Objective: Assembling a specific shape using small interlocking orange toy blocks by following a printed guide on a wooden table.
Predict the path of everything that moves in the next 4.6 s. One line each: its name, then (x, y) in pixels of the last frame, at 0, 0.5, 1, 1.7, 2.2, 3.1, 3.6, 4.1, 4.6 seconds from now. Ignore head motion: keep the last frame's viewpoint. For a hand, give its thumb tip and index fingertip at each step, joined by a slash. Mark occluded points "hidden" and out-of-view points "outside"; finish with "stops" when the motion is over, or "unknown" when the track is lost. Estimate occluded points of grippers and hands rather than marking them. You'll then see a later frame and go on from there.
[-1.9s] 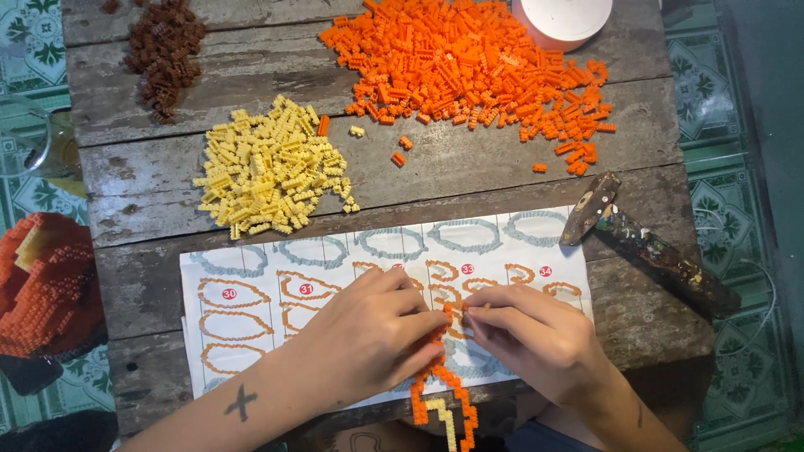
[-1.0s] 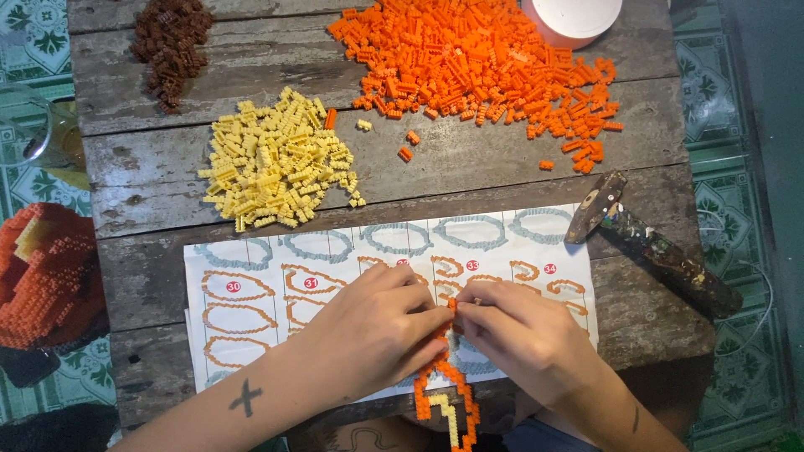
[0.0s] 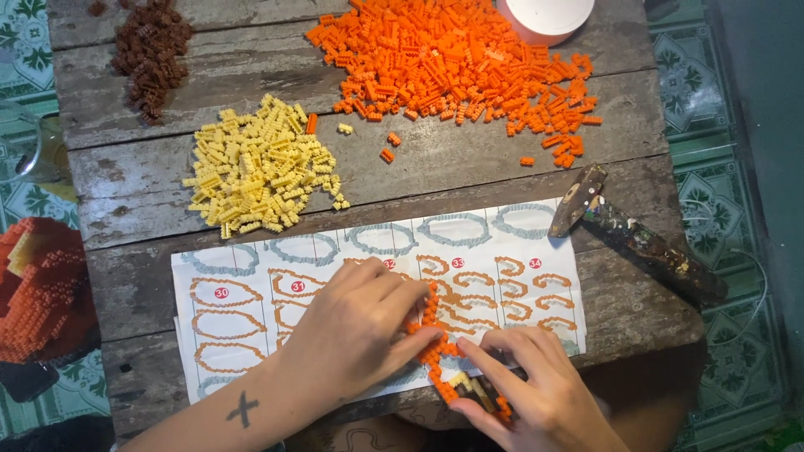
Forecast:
orange and yellow block assembly: (446, 352) (469, 353) (476, 349) (449, 351) (456, 341) (456, 334) stops
left hand: (432, 332)/(427, 292) (441, 331)/(424, 304) (453, 336)/(418, 302) (402, 299)/(407, 286) (398, 303)/(396, 296) stops
right hand: (461, 404)/(462, 344) (565, 288)/(564, 244) (550, 147)/(551, 138) (442, 342)/(446, 312) (425, 359)/(430, 324) (426, 323)/(422, 300) (426, 321)/(423, 301) (423, 318)/(420, 299) (424, 314)/(424, 302)

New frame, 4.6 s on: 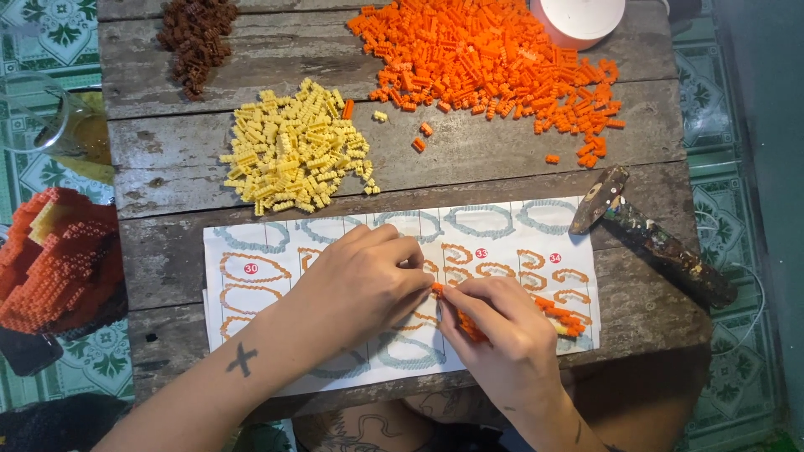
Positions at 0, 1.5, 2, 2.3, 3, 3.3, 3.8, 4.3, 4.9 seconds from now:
orange and yellow block assembly: (472, 326) (481, 327) (481, 325) (481, 325) (480, 330) (448, 343) (460, 341) (466, 335) (453, 342)
left hand: (422, 291)/(414, 290) (427, 290)/(413, 292) (428, 291)/(413, 294) (430, 290)/(412, 292) (432, 290)/(415, 291) (421, 289)/(425, 282) (426, 289)/(425, 277) (435, 303)/(456, 279) (452, 297)/(457, 288)
right hand: (445, 306)/(446, 293) (451, 308)/(450, 295) (451, 307)/(451, 295) (451, 309)/(452, 295) (452, 310)/(450, 296) (463, 309)/(452, 286) (499, 120)/(493, 110) (525, 244)/(521, 222) (514, 280)/(503, 253)

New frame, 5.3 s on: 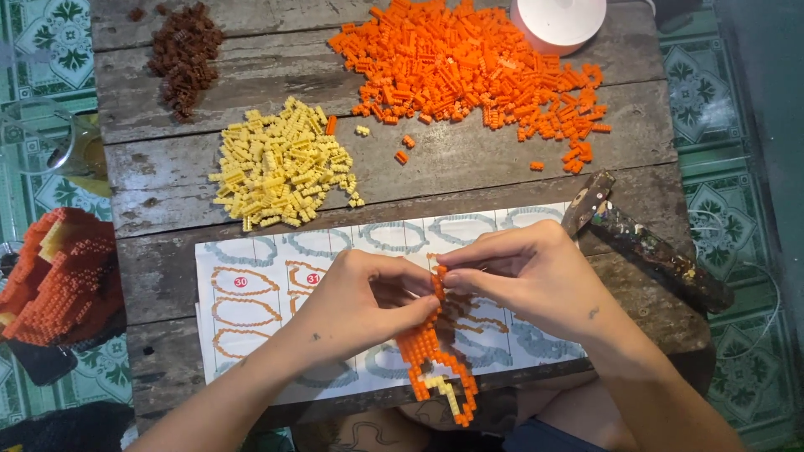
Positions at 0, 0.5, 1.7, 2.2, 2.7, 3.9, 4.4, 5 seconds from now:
orange and yellow block assembly: (431, 352) (429, 353) (472, 339) (474, 341) (476, 342) (455, 345) (454, 326) (459, 326)
small orange block: hidden hidden hidden hidden hidden hidden (420, 277) (423, 260)
left hand: (429, 310)/(443, 296) (429, 312)/(442, 298) (426, 307)/(426, 279) (413, 295)/(416, 292) (416, 300)/(420, 295) (413, 315)/(418, 298) (395, 291)/(411, 277) (413, 278)/(419, 257)
right hand: (457, 284)/(441, 264) (460, 284)/(447, 265) (562, 140)/(569, 130) (568, 139)/(574, 133) (572, 141)/(574, 131) (436, 314)/(429, 296) (430, 301)/(425, 282) (438, 275)/(430, 257)

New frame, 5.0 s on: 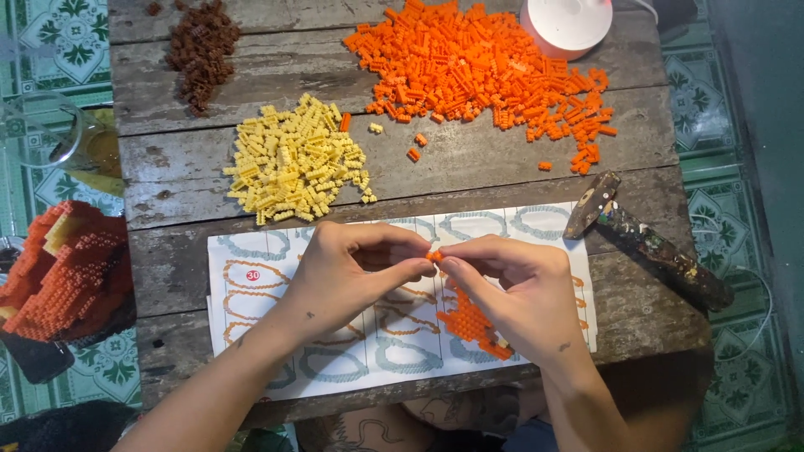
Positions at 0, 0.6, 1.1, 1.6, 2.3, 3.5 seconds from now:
orange and yellow block assembly: (470, 320) (468, 323) (470, 328) (494, 339) (494, 335) (470, 316)
small orange block: hidden hidden hidden (507, 122) (443, 243) (427, 282)
left hand: (424, 274)/(430, 254) (420, 277)/(433, 258) (423, 282)/(434, 266) (430, 289)/(421, 285) (425, 274)/(439, 238) (413, 284)/(405, 278)
right hand: (449, 271)/(441, 254) (445, 276)/(438, 257) (442, 275)/(436, 263) (516, 133)/(513, 118) (461, 260)/(445, 239) (439, 298)/(436, 287)

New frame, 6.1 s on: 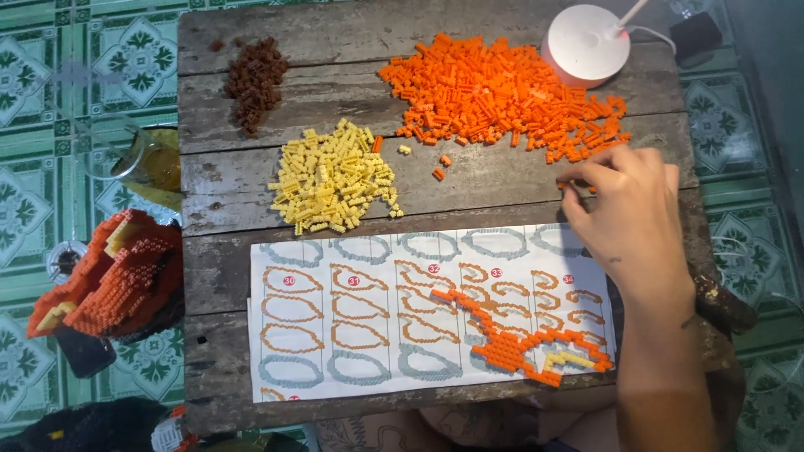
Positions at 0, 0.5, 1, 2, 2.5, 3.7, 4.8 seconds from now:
orange and yellow block assembly: (513, 349) (513, 349) (513, 349) (491, 320) (502, 317) (508, 317) (518, 340)
right hand: (568, 193)/(565, 178) (559, 195)/(557, 182) (518, 260)/(504, 241) (454, 306)/(451, 282) (448, 294)/(439, 282) (441, 305)/(425, 279) (574, 143)/(570, 135)

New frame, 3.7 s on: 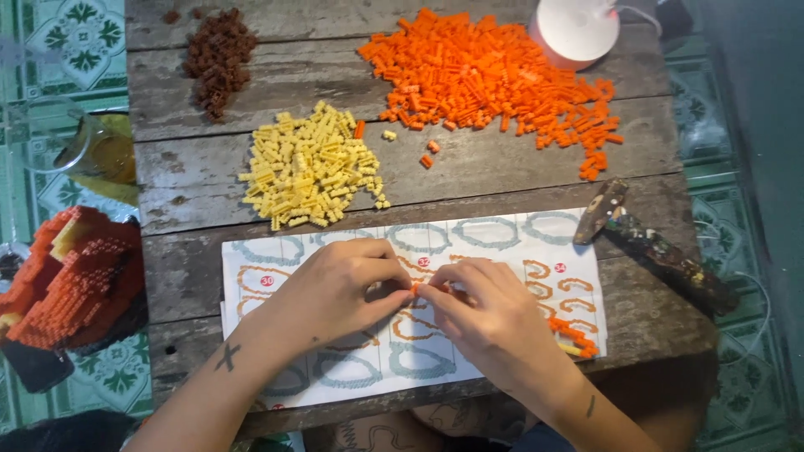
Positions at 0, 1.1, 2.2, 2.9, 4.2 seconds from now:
orange and yellow block assembly: (509, 324) (518, 346) (524, 337) (518, 334) (520, 331)
left hand: (402, 300)/(402, 294) (426, 302)/(419, 300) (412, 299)/(427, 285) (408, 295)/(418, 281) (411, 299)/(419, 286)
right hand: (438, 313)/(421, 287) (569, 138)/(566, 129) (442, 319)/(441, 298) (439, 301)/(432, 288) (439, 303)/(432, 293)

